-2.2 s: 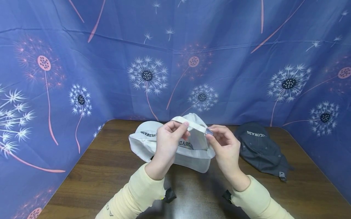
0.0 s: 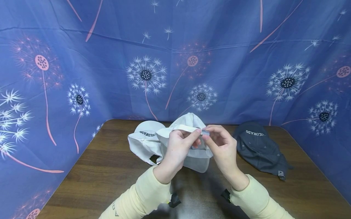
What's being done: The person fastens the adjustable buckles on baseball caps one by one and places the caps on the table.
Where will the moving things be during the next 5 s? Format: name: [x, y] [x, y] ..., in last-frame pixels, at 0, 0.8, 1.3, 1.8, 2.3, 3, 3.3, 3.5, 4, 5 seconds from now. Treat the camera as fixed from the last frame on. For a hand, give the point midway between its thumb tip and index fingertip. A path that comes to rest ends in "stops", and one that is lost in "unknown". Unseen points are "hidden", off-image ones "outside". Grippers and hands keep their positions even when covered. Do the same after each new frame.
left hand: [204, 133] [203, 133] [203, 137] [201, 140] [194, 127] [201, 135] [201, 135] [202, 135] [203, 136] [205, 137]
right hand: [208, 134] [207, 134] [207, 135] [208, 134] [208, 134] [209, 135] [209, 134] [208, 135] [206, 136] [216, 137]

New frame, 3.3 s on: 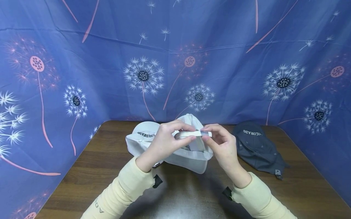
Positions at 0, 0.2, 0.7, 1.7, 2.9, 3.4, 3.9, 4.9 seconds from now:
right hand: [206, 134] [206, 135] [204, 136] [214, 137] [218, 136] [222, 136] [224, 129] [204, 134]

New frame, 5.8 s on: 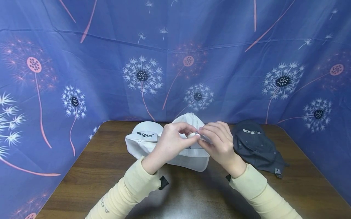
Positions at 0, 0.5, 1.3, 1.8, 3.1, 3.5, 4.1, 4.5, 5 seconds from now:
white baseball cap: [188, 145] [188, 145] [184, 144] [183, 145] [185, 138] [185, 133] [185, 130] [190, 132] [193, 134]
left hand: [201, 135] [201, 138] [183, 122] [176, 123] [179, 129] [176, 116] [175, 110] [183, 112] [186, 117]
right hand: [202, 133] [202, 138] [203, 145] [203, 149] [204, 155] [201, 160] [207, 138] [208, 128] [212, 132]

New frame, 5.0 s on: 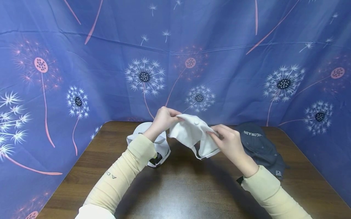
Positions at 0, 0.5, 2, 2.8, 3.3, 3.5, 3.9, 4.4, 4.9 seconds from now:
white baseball cap: [194, 135] [193, 140] [191, 148] stops
left hand: [187, 118] [186, 127] [183, 144] [182, 147] [186, 144] [186, 142] [190, 142] [201, 144] [214, 147]
right hand: [213, 133] [210, 138] [207, 144] [208, 146] [211, 143] [214, 142] [228, 142] [246, 152] [256, 157]

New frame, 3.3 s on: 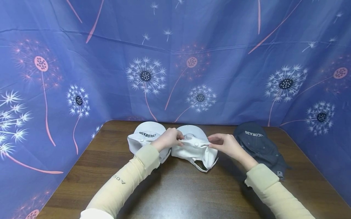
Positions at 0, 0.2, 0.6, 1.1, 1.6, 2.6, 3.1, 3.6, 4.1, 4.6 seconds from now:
dark gray baseball cap: [260, 148] [260, 148] [260, 148] [260, 148] [260, 148] [255, 148] [253, 149] [251, 149] [253, 150] [255, 151]
left hand: [187, 143] [187, 142] [192, 142] [202, 144] [216, 147] [230, 151] [232, 149] [231, 142] [236, 139] [243, 139]
right hand: [212, 143] [216, 142] [229, 142] [248, 152] [258, 157] [258, 154] [257, 148] [260, 140] [261, 135] [258, 133]

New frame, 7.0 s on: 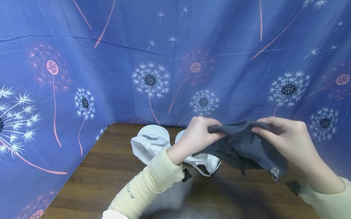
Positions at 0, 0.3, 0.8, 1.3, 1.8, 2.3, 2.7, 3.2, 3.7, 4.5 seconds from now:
dark gray baseball cap: [247, 147] [244, 147] [234, 149] [219, 153] [207, 158] [199, 158] [196, 154] [193, 153] [191, 152] [190, 152]
left hand: [229, 133] [226, 132] [213, 131] [202, 134] [191, 142] [183, 141] [180, 138] [175, 135] [175, 134] [175, 137]
right hand: [259, 129] [258, 129] [251, 130] [235, 136] [221, 143] [214, 143] [217, 142] [219, 156] [216, 161] [223, 152]

